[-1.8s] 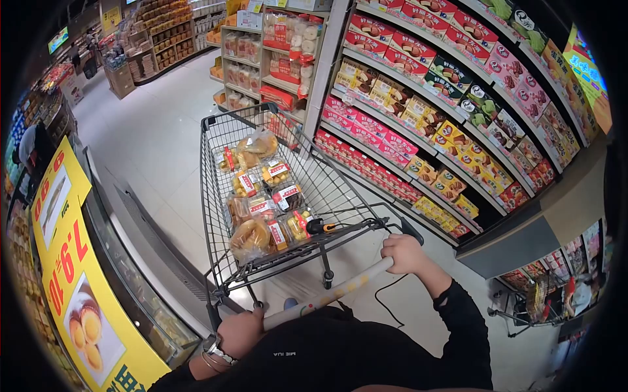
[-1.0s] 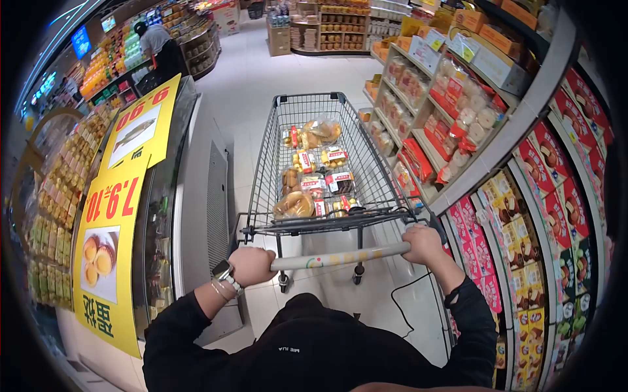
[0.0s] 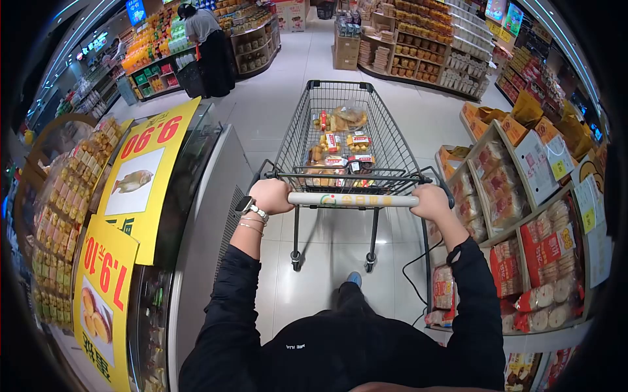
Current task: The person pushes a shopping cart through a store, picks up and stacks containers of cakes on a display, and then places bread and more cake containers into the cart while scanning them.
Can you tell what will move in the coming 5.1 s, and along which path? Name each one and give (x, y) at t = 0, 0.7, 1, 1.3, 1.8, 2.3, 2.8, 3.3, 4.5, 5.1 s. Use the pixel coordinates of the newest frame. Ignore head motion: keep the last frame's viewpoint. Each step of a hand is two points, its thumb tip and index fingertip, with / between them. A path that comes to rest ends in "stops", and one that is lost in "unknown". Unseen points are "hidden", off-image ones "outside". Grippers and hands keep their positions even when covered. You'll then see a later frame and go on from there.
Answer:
metal shopping cart: (343, 152) (319, 72) (310, 57) (298, 50) (275, 47) (247, 50) (222, 53) (204, 53) (167, 79) (155, 79)
left hand: (290, 204)/(284, 198) (289, 102)/(285, 101) (283, 80)/(280, 80) (277, 69)/(275, 69) (271, 63)/(268, 63) (253, 59)/(250, 60) (235, 54)/(233, 55) (214, 55)/(212, 56) (181, 60)/(180, 60) (156, 78)/(157, 77)
right hand: (415, 207)/(417, 202) (371, 94)/(372, 91) (354, 73)/(355, 72) (338, 60)/(341, 59) (316, 49)/(317, 47) (286, 41)/(286, 39) (259, 36)/(259, 35) (233, 37)/(233, 36) (193, 44)/(191, 44) (161, 81)/(160, 81)

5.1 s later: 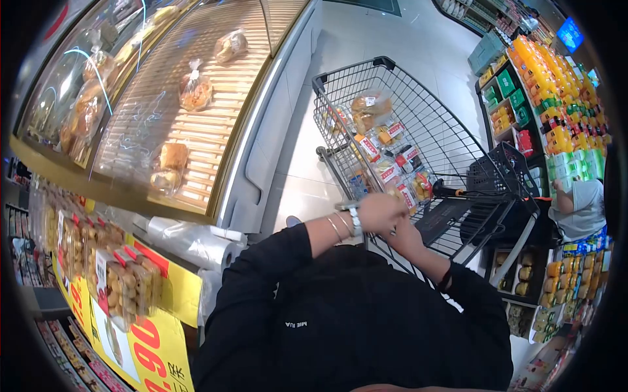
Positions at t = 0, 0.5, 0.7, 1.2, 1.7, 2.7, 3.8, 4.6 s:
metal shopping cart: (412, 157) (388, 135) (385, 130) (367, 117) (369, 107) (369, 107) (392, 113) (385, 129)
curved glass sliding door: (152, 103) (152, 103) (152, 103) (152, 103) (154, 105) (167, 68) (207, 5) (263, 9)
left hand: (393, 217)/(400, 215) (324, 143)/(319, 132) (325, 143)/(321, 134) (249, 100)/(236, 71) (82, 164)/(47, 121) (138, 53)/(113, 28) outside (313, 15)/outside
right hand: (386, 232)/(394, 212) (403, 232)/(398, 219) (408, 235)/(403, 221) (339, 159)/(322, 140) (146, 116)/(133, 87) (216, 61)/(211, 39) (320, 134)/(311, 119) (423, 196)/(425, 193)

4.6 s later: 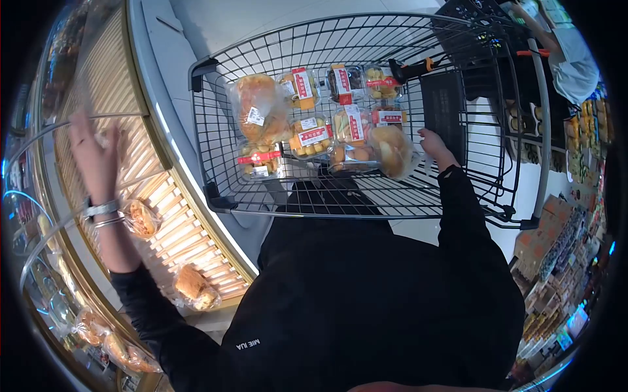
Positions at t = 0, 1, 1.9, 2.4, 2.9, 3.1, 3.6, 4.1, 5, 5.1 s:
metal shopping cart: (348, 122) (348, 122) (348, 122) (348, 122) (348, 122) (348, 122) (349, 122) (370, 132) (381, 137) (371, 130)
bagged oblong pastries: (260, 110) (245, 169) (204, 313) (157, 282) (157, 261) stops
bagged round bread: (391, 151) (387, 140) (187, 248) (168, 228) (178, 234) stops
curved glass sliding door: (83, 147) (52, 158) stops
left hand: (115, 120)/(83, 106) (207, 154)/(221, 157) (179, 337)/(178, 332) (143, 316)/(140, 312) (163, 280)/(158, 283) (193, 250)/(168, 248) (267, 218)/(268, 213) (247, 197)/(245, 187) (315, 192)/(283, 172) (295, 175)/(263, 156)
right hand: (419, 140)/(419, 131) (409, 146)/(409, 145) (168, 282)/(173, 278) (148, 261)/(152, 257) (202, 257)/(187, 254) (305, 149)/(283, 133) (499, 192)/(512, 175) (482, 199)/(494, 183) (489, 249)/(490, 244) (473, 261)/(478, 251)

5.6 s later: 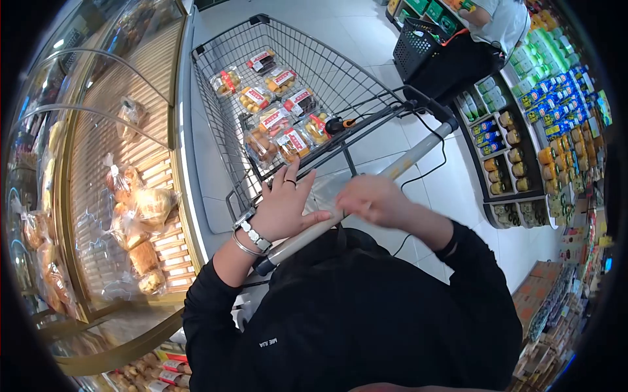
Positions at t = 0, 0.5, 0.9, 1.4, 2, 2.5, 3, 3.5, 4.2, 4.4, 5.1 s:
metal shopping cart: (294, 113) (274, 101) (267, 98) (269, 79) (258, 56) (243, 57) (241, 55) (244, 59) stops
black and orange barcode scanner: (339, 124) (339, 124) (317, 117) outside (263, 46) (247, 39) (225, 50) (222, 57) (240, 52) (241, 55) (232, 56)
curved glass sliding door: (103, 69) (103, 69) (103, 69) (103, 69) (103, 69) (103, 69) (103, 69) (95, 67) (94, 79) (86, 87) (64, 146)
left hand: (328, 215)/(310, 170) (289, 217)/(295, 208) (291, 215)/(285, 197) (282, 166)/(274, 154) (261, 109)/(249, 103) (202, 92)/(196, 105) (188, 101)/(186, 117) (142, 95)/(121, 89) (118, 104)/(94, 84) (115, 118)/(90, 96) (101, 171)/(69, 175)
right hand: (347, 206)/(347, 202) (326, 108)/(333, 102) (326, 119)/(322, 116) (434, 10)/outside (276, 74)/(273, 62) (255, 65)/(257, 57) (249, 68)/(235, 68) (243, 72)/(235, 70) (254, 68)/(250, 64) (257, 73)/(252, 67) (250, 74)/(244, 66)

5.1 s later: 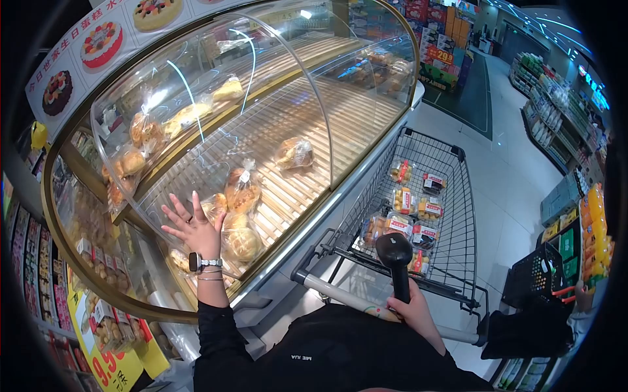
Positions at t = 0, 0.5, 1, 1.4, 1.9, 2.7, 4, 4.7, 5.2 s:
metal shopping cart: (412, 220) (412, 220) (412, 220) (412, 220) (412, 220) (407, 228) (453, 177) (467, 141) (476, 127)
black and orange barcode scanner: (396, 263) (390, 261) (386, 258) (381, 255) (379, 258) (452, 287) (490, 183) (514, 143) (515, 121)
curved glass sliding door: (216, 137) (199, 160) (202, 173) (204, 168) (219, 128) (219, 128) (219, 128) hidden hidden
left hand: (223, 212)/(193, 190) (187, 247)/(148, 231) (174, 266)/(133, 251) (166, 274)/(127, 259) (159, 278)/(124, 267) (381, 330)/(385, 315) (456, 204)/(446, 209) (489, 147)/(478, 149) (501, 126)/(492, 127)
right hand: (388, 301)/(394, 283) (381, 300)/(386, 284) (380, 295)/(385, 279) (377, 293)/(380, 276) (370, 297)/(376, 279) (440, 313)/(445, 309) (492, 205)/(491, 200) (507, 153)/(514, 148) (513, 129)/(518, 124)

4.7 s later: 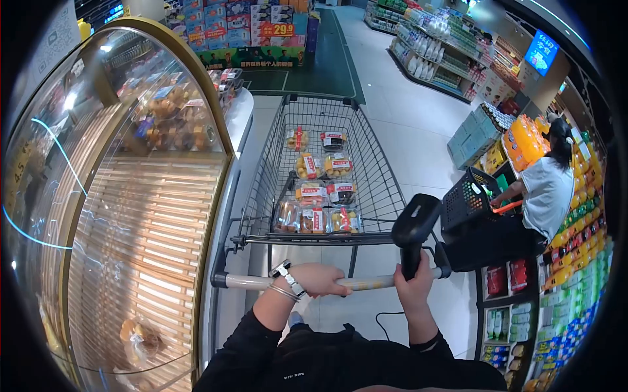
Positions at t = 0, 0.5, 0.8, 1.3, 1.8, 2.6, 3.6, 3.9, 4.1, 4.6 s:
metal shopping cart: (324, 186) (337, 134) (334, 113) (315, 87) (302, 75) (276, 58) (236, 60) (232, 56) (224, 56) (222, 58)
black and orange barcode scanner: (413, 233) (406, 131) (384, 95) (355, 62) (347, 44) (311, 26) (268, 18) (257, 16) (250, 17) (247, 17)
left hand: (352, 292)/(331, 292) (377, 171)/(360, 177) (341, 134)/(326, 129) (311, 90)/(304, 90) (320, 64)/(315, 67) (301, 44)/(297, 45) (268, 30)/(268, 32) (262, 26)/(261, 27) (261, 24)/(258, 25) (263, 17)/(257, 17)
right hand: (399, 266)/(415, 248) (404, 155)/(412, 138) (389, 115)/(393, 99) (362, 77)/(363, 68) (353, 54)/(354, 49) (318, 32)/(319, 29) (274, 21)/(276, 19) (264, 19)/(264, 16) (258, 19)/(257, 18) (254, 18)/(252, 17)

